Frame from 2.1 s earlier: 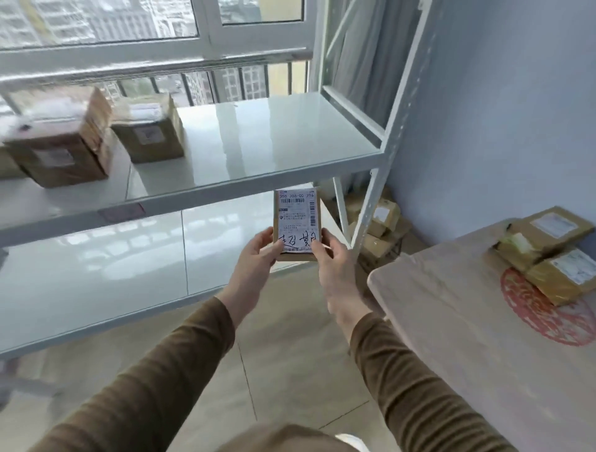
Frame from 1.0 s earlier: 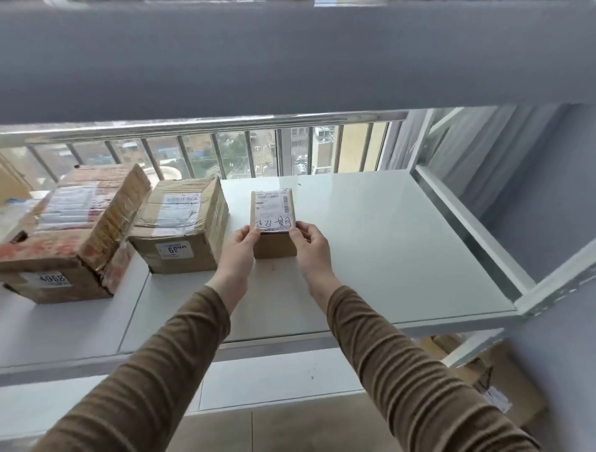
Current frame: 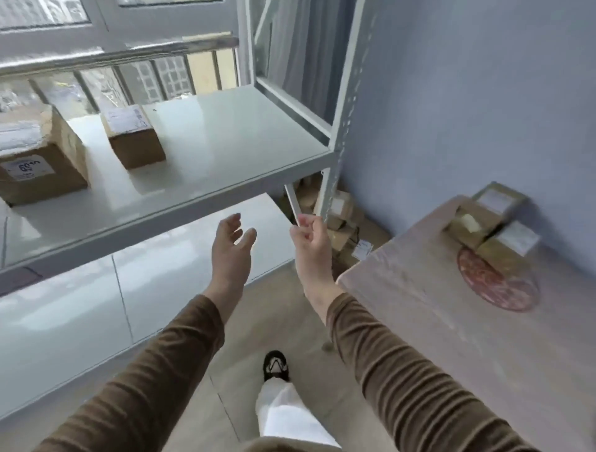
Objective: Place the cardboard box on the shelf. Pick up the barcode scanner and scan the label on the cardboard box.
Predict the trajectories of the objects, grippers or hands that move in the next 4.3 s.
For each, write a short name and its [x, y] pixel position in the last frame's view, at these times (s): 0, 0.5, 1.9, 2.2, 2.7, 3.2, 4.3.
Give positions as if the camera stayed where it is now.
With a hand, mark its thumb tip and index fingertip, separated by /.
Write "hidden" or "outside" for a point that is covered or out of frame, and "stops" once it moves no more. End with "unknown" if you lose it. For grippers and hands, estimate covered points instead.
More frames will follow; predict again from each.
small wide cardboard box: [508, 247] [508, 247] [546, 305] outside outside outside outside
left hand: [251, 228]/[240, 214] [432, 268]/[426, 256] [537, 308]/[533, 301] [575, 384]/[573, 373] outside outside outside
right hand: [294, 224]/[297, 217] [484, 293]/[485, 285] [563, 329]/[559, 320] outside outside outside outside

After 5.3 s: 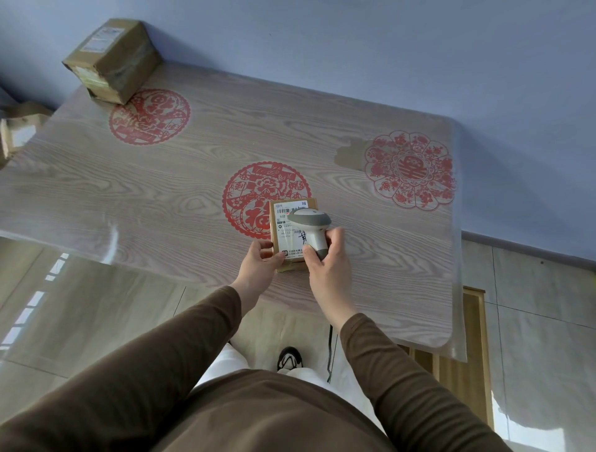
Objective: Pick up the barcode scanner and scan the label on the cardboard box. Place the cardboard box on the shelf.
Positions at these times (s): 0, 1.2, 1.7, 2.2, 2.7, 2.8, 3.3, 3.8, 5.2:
small wide cardboard box: [292, 233] [291, 230] [126, 213] outside outside outside outside outside hidden
white and gray barcode scanner: [314, 232] [390, 255] stops
left hand: [282, 251]/[275, 244] [280, 251]/[269, 230] [121, 241]/[110, 219] outside outside outside outside outside [51, 48]/[52, 50]
right hand: [309, 245]/[322, 240] [306, 242]/[305, 233] [152, 223]/[153, 208] outside outside outside outside outside [80, 62]/[109, 62]

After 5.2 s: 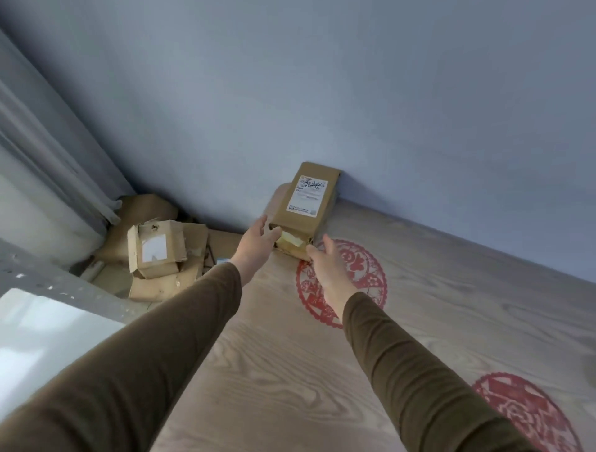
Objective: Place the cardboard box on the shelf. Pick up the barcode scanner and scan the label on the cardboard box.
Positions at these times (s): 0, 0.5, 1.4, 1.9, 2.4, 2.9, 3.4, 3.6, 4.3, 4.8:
long cardboard box: [305, 209] [314, 240] [470, 429] outside outside outside outside outside outside outside
left hand: [281, 227]/[265, 215] [302, 261]/[307, 250] outside outside outside outside outside outside outside outside
right hand: [309, 245]/[326, 234] [332, 263]/[331, 253] outside outside outside outside outside outside outside outside

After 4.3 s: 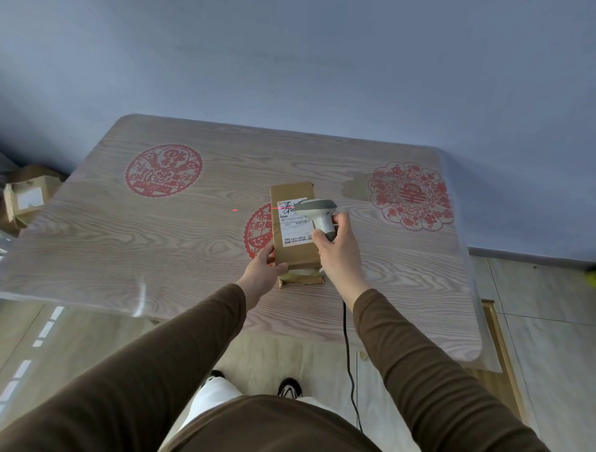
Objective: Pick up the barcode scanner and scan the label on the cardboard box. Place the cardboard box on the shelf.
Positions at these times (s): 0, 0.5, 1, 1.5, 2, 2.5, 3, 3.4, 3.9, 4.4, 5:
long cardboard box: [297, 232] [297, 232] [297, 232] [297, 232] [214, 214] outside outside outside outside stops
white and gray barcode scanner: [322, 226] [350, 237] [415, 285] stops
left hand: [286, 265]/[275, 245] [286, 265]/[277, 244] [286, 266]/[276, 246] [287, 258]/[283, 241] [204, 255]/[192, 232] outside outside outside outside outside outside
right hand: [317, 231]/[327, 222] [346, 236]/[350, 231] [418, 290]/[417, 292] [318, 246]/[319, 244] [235, 236]/[230, 231] outside outside outside outside outside outside

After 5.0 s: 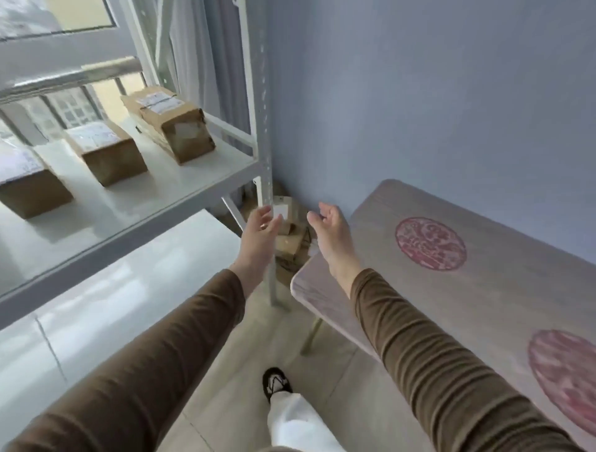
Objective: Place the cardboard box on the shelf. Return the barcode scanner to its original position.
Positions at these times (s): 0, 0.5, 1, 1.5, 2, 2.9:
left hand: [280, 216]/[273, 211] [517, 396]/[493, 365] outside outside outside outside
right hand: [310, 212]/[319, 204] [565, 410]/[570, 398] outside outside outside outside

